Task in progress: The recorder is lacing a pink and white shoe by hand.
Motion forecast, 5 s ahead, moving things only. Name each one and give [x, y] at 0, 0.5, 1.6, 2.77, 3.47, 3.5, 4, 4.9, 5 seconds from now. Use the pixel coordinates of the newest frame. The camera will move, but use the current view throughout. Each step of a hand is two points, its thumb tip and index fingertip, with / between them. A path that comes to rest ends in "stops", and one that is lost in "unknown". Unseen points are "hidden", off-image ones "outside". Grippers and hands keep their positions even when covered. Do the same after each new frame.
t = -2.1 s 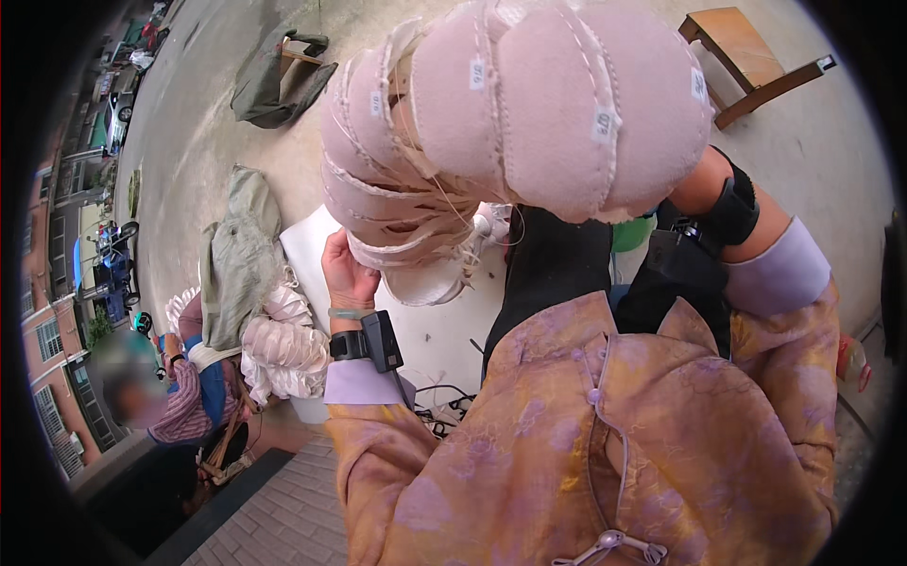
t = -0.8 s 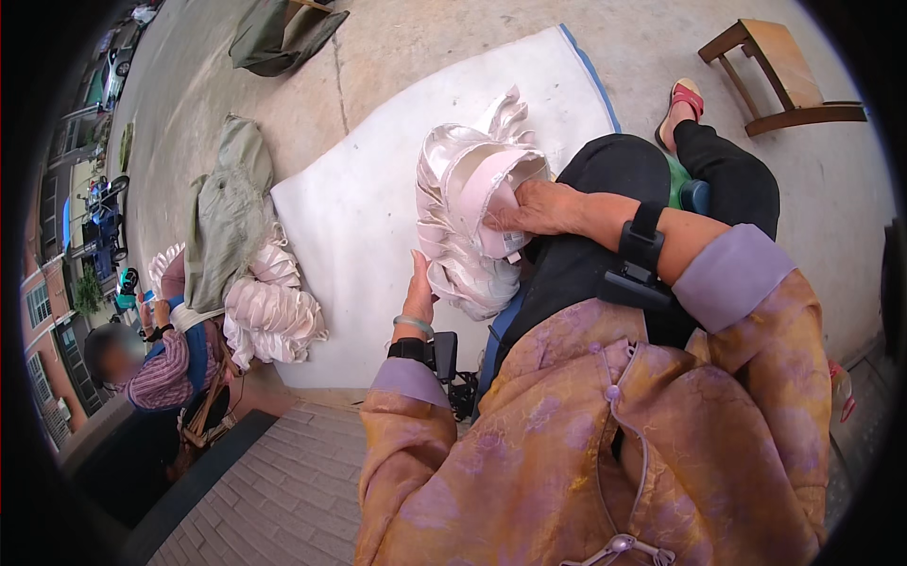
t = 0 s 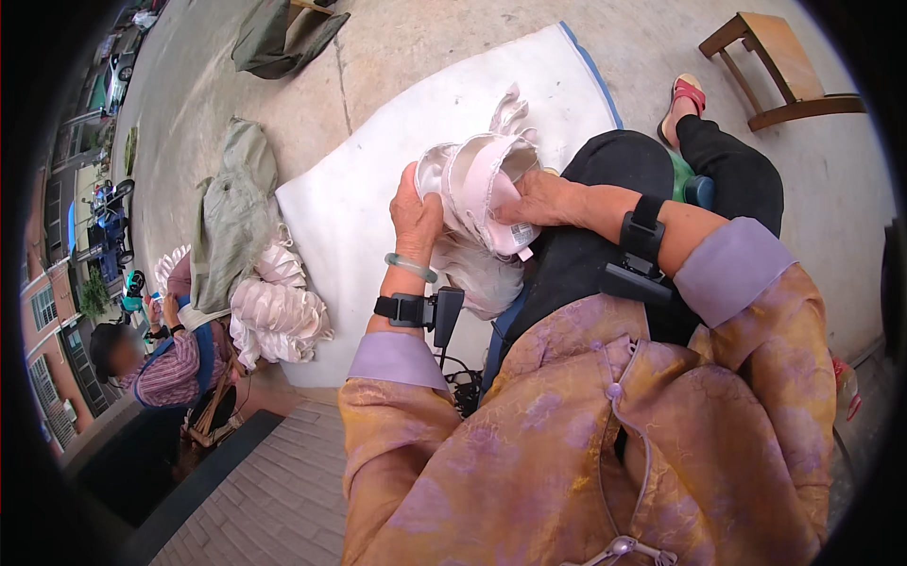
stack of pink and white shoe uppers: [479, 212] [488, 239] [432, 263] [442, 258] [480, 228] [478, 228] [488, 228] [486, 235] [452, 194]
left hand: [430, 190]/[421, 162] [506, 278]/[468, 203] [377, 299]/[367, 268] [397, 274]/[396, 247] [449, 221]/[441, 212] [445, 221]/[441, 212] [458, 226]/[450, 207] [451, 174]/[456, 142] [503, 213]/[512, 195]
right hand: [498, 220]/[517, 214] [503, 237]/[516, 224] [526, 255]/[493, 222] [515, 184]/[512, 171] [486, 268]/[484, 245] [487, 265]/[484, 245] [497, 288]/[500, 263] [594, 122]/[573, 125] [592, 116]/[568, 120]

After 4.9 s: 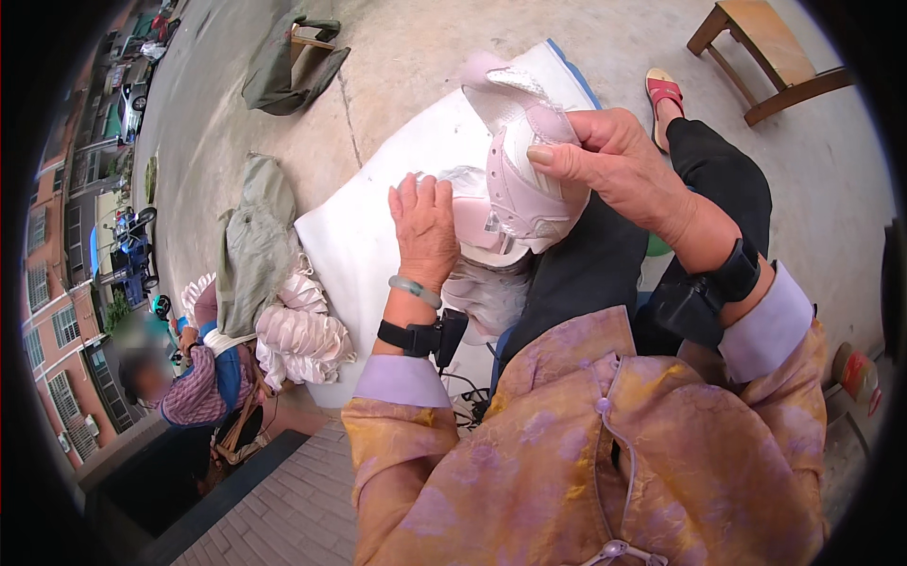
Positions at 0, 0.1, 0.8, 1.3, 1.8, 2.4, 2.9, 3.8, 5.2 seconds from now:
stack of pink and white shoe uppers: [482, 262] [447, 226] [436, 209] [410, 237] stops
pink and white shoe upper: [530, 167] [526, 161] [567, 114] [571, 126] [601, 230] [639, 209] [619, 215] [631, 224] [616, 213]
left hand: [441, 209]/[442, 180] [493, 241]/[500, 223] [443, 185]/[461, 202] [449, 226]/[447, 264] [559, 308]/[534, 319] [586, 233]/[574, 221] [583, 238]/[568, 214] [606, 234]/[589, 219] [581, 258]/[571, 224]
right hand: [534, 159]/[524, 162] [530, 155]/[517, 159] [608, 45]/[583, 50] [625, 62]/[587, 60] [636, 192]/[616, 186] [678, 197]/[659, 182] [652, 213]/[682, 209] [599, 165]/[601, 157] [618, 126]/[615, 131]

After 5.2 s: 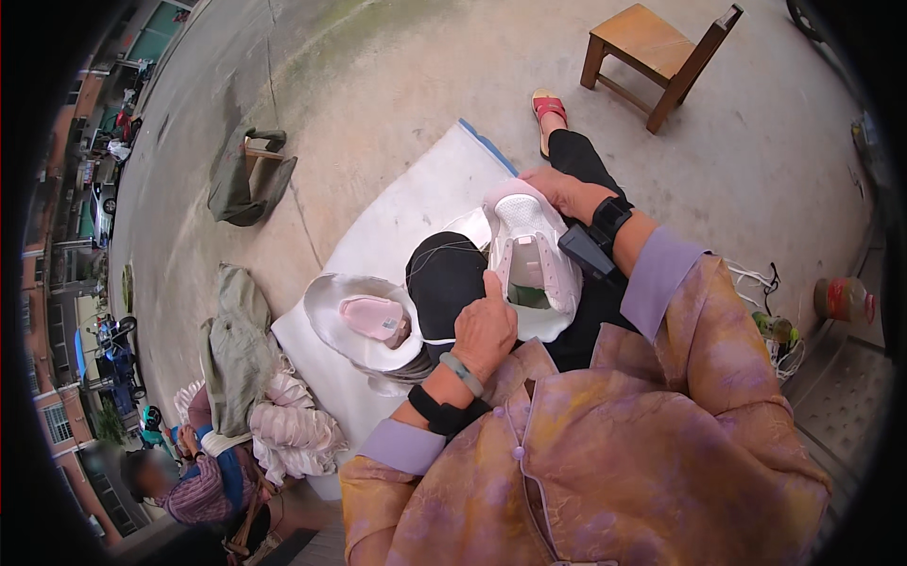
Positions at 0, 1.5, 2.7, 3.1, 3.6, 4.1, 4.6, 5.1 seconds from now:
white shoelace: hidden hidden [672, 258] [672, 258] [677, 264] [669, 268] [677, 303] [585, 279]
bundle of white shoelaces: hidden hidden [655, 254] [655, 254] [669, 268] [656, 268] [682, 302] [651, 240]
left hand: [506, 304]/[492, 279] [515, 274]/[506, 278] [474, 276]/[477, 274] [461, 290]/[461, 290] [473, 282]/[474, 279] [516, 299]/[515, 289] [622, 350]/[630, 336] [514, 304]/[520, 307]
right hand: [518, 185]/[518, 190] [562, 289]/[567, 280] [680, 234]/[679, 237] [637, 277]/[630, 267] [641, 269]/[640, 266] [684, 260]/[672, 257] [713, 291]/[691, 283] [676, 228]/[667, 212]

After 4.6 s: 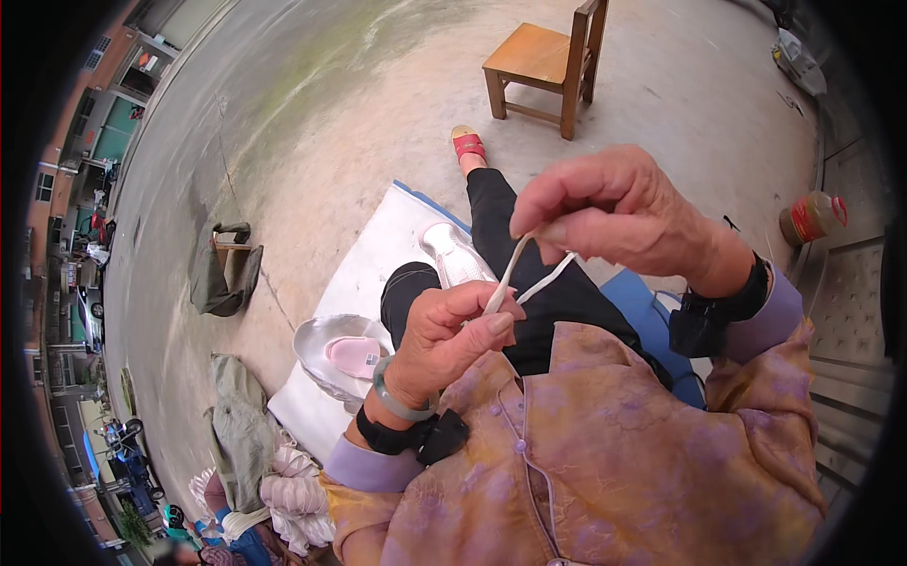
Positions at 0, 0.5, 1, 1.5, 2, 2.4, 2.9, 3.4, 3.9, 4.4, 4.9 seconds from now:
pink and white shoe upper: [456, 259] [456, 259] [456, 259] [456, 259] [464, 277] stops
white shoelace: [519, 258] [507, 284] [476, 258] [457, 254] [455, 244] [452, 246] [450, 247] [448, 249] stops
bundle of white shoelaces: [563, 265] [585, 236] stops
left hand: [505, 321]/[519, 309] [441, 321]/[449, 323] [455, 293]/[462, 301] [467, 272]/[463, 272] [453, 262]/[444, 258] stops
right hand: [551, 235]/[522, 235] [593, 214]/[581, 203] [507, 229]/[512, 230] [471, 265]/[460, 258] [473, 250]/[474, 248] [468, 254]/[473, 254] [465, 253]/[466, 254] [465, 260]/[463, 256] [468, 251]/[469, 248] [467, 262]/[465, 256] [466, 253]/[464, 249]

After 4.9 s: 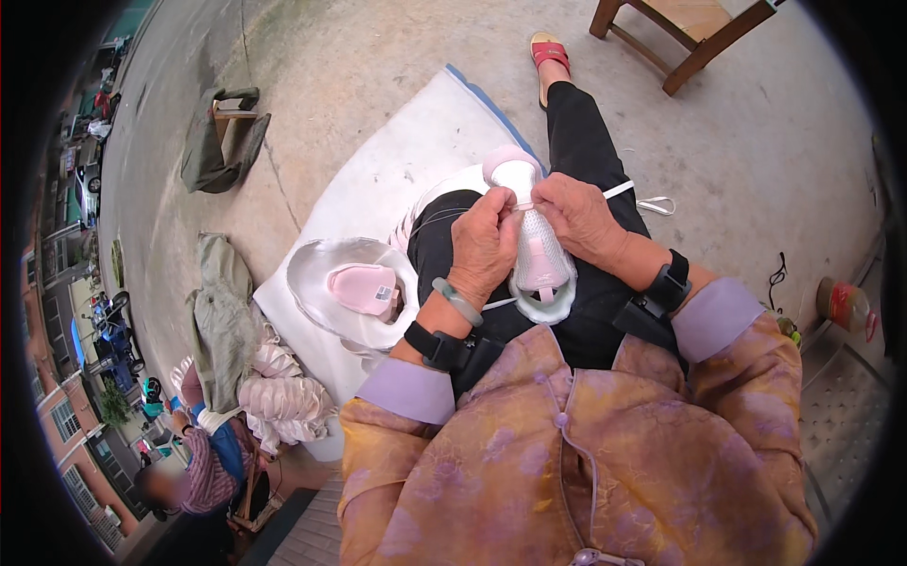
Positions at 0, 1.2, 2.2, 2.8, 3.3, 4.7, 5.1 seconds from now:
white shoelace: [523, 207] [492, 215] [527, 206] [585, 433] [580, 507] [527, 205] [518, 204]
left hand: [517, 213]/[511, 203] [269, 309]/[269, 320] [210, 268]/[208, 258] [87, 326]/[84, 315] [49, 365]/[46, 352] [502, 231]/[498, 231] [348, 204]/[356, 202]
right hand: [541, 203]/[538, 196] [561, 209]/[560, 200] [741, 174]/[743, 170] unknown

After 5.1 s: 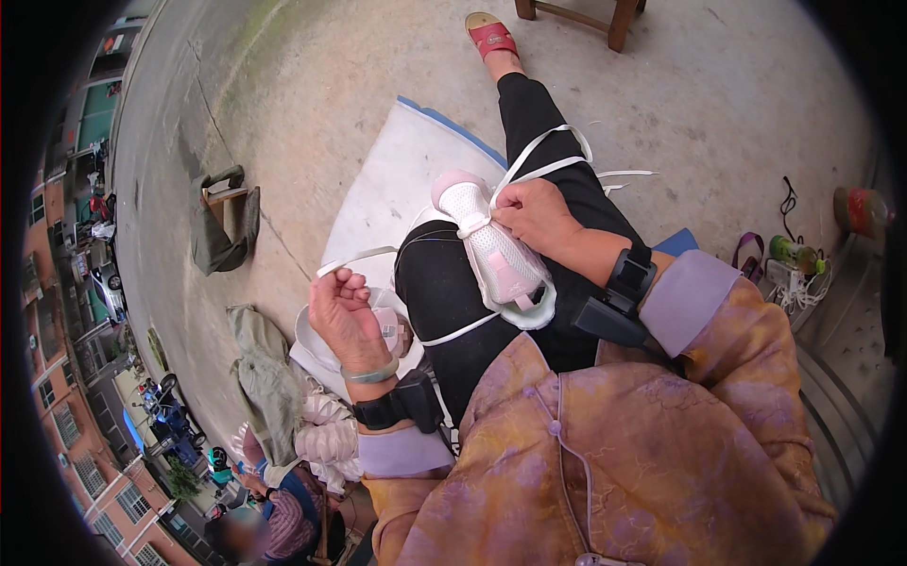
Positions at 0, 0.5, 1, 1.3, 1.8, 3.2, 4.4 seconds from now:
left hand: [325, 271]/[332, 267] [448, 246]/[457, 245] [469, 242]/[472, 240] [461, 230]/[463, 221] [461, 234]/[465, 237] [495, 232]/[467, 223] [492, 239]/[453, 215]
right hand: [496, 215]/[496, 215] [501, 236]/[508, 221] [513, 220]/[520, 214] [510, 219]/[520, 214] [510, 219]/[522, 214] [525, 226]/[516, 216] [518, 223]/[508, 216]

